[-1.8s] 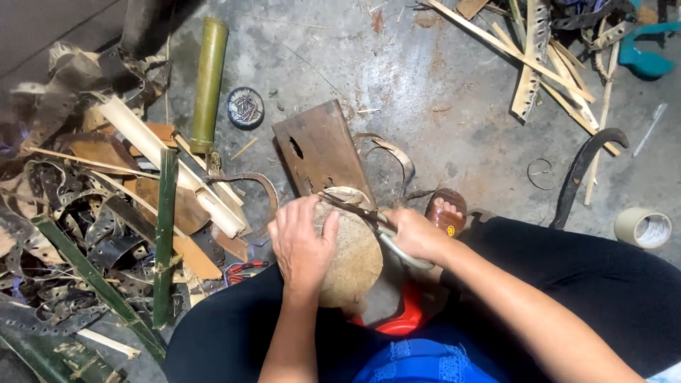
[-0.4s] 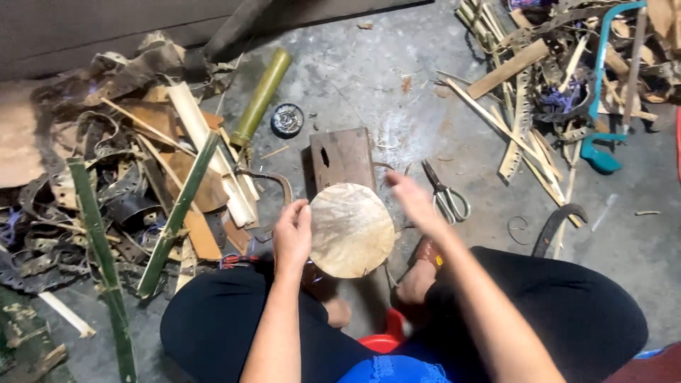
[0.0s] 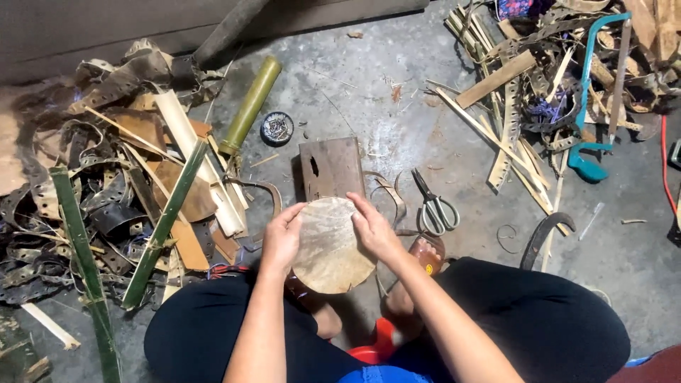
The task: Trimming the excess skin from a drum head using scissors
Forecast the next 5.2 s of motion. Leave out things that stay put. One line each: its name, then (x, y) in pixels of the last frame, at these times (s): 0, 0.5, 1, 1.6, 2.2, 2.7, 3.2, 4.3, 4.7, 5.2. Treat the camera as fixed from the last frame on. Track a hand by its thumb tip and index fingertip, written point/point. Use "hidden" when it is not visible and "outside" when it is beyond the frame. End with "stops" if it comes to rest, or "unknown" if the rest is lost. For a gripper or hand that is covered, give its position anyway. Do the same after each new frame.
small wooden drum with hide head: (331, 246) (335, 242) (333, 243) (332, 241) (331, 246) (330, 245) (337, 244) (346, 246) (331, 246) (332, 243)
left hand: (300, 217)/(305, 201) (300, 215)/(302, 201) (300, 222)/(293, 225) (294, 252)/(298, 262) (305, 219)/(299, 205) (306, 205)/(311, 201) (338, 200)/(339, 197) (332, 201)/(330, 187) (309, 213)/(308, 201) (294, 230)/(296, 219)
right hand: (356, 216)/(346, 196) (366, 234)/(362, 208) (373, 246)/(372, 253) (373, 237)/(374, 222) (331, 229)/(326, 203) (360, 214)/(348, 203) (383, 239)/(373, 248) (387, 236)/(381, 227) (351, 279)/(349, 289) (370, 263)/(374, 274)

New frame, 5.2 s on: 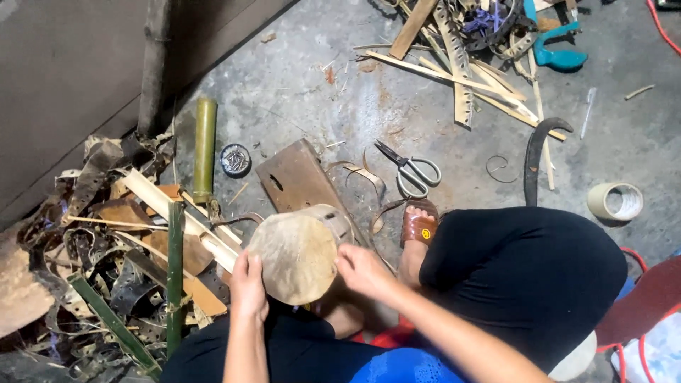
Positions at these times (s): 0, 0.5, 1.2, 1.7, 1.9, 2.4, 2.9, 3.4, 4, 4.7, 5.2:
small wooden drum with hide head: (297, 255) (302, 257) (307, 243) (304, 252) (304, 253) (302, 258) (307, 253) stops
grey-handled scissors: (408, 168) (408, 168) (405, 161) (401, 159) (398, 159) (371, 242) (358, 252) (357, 246) (361, 249) (360, 244) (353, 234)
left hand: (257, 258)/(259, 246) (270, 239)/(257, 218) (306, 229)/(290, 211) (289, 243)/(254, 227) (289, 243)/(254, 228) (290, 246)/(244, 237) (300, 240)/(260, 223) (305, 236)/(265, 221) (309, 237)/(267, 221) stops
right hand: (338, 261)/(345, 270) (324, 228)/(337, 240) (420, 177)/(420, 165) (413, 176)/(418, 166) (404, 173)/(401, 169) (373, 267)/(372, 237) (369, 281)/(365, 247) (365, 275)/(367, 243) (361, 265)/(368, 253) (358, 257)/(366, 251) (342, 259)/(354, 238)

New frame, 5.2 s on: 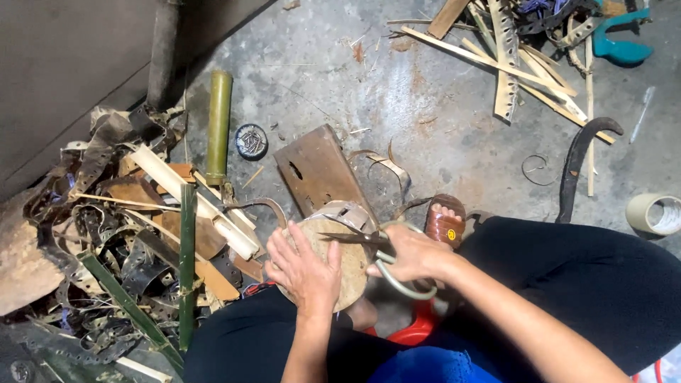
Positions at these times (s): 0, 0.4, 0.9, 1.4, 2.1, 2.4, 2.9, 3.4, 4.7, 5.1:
grey-handled scissors: (381, 247) (381, 251) (381, 243) (384, 249) (383, 249) (381, 244) (381, 247) (378, 244) (368, 243) (380, 242)
right hand: (369, 274)/(380, 249) (378, 255)/(387, 257) (371, 272)/(386, 243) (371, 266)/(387, 257) (398, 263)/(394, 273) (392, 269)/(385, 259) (380, 270)/(393, 255) (376, 278)/(388, 250) (378, 263)/(377, 247) (380, 253)/(388, 247)

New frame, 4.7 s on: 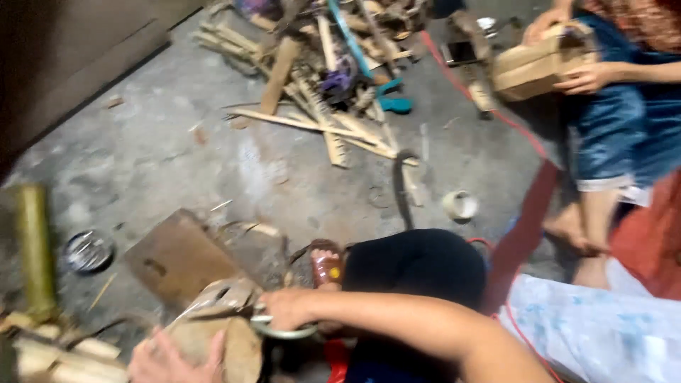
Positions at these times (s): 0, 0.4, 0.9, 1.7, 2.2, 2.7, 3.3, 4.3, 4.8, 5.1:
small wooden drum with hide head: (211, 335) (215, 352) (212, 352) (211, 350) (213, 350) (212, 348) (212, 348) (211, 344) stops
grey-handled scissors: (251, 313) (265, 307) (268, 299) (263, 301) (264, 299) (258, 298) (263, 303) (249, 302) (254, 299) (246, 299)
right hand: (265, 329)/(263, 313) (267, 318)/(275, 308) (276, 328)/(277, 299) (273, 309)/(275, 309) (269, 321)/(272, 306) (262, 322)/(272, 305) (267, 314)/(280, 309) (245, 326)/(269, 312) (260, 327)/(263, 309) (246, 330)/(251, 310)

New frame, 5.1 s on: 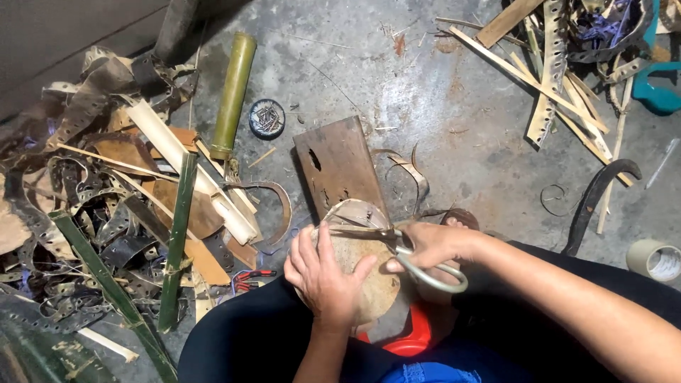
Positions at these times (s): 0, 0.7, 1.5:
right hand: (388, 270)/(392, 251) (385, 263)/(398, 253) (385, 262)/(409, 258)

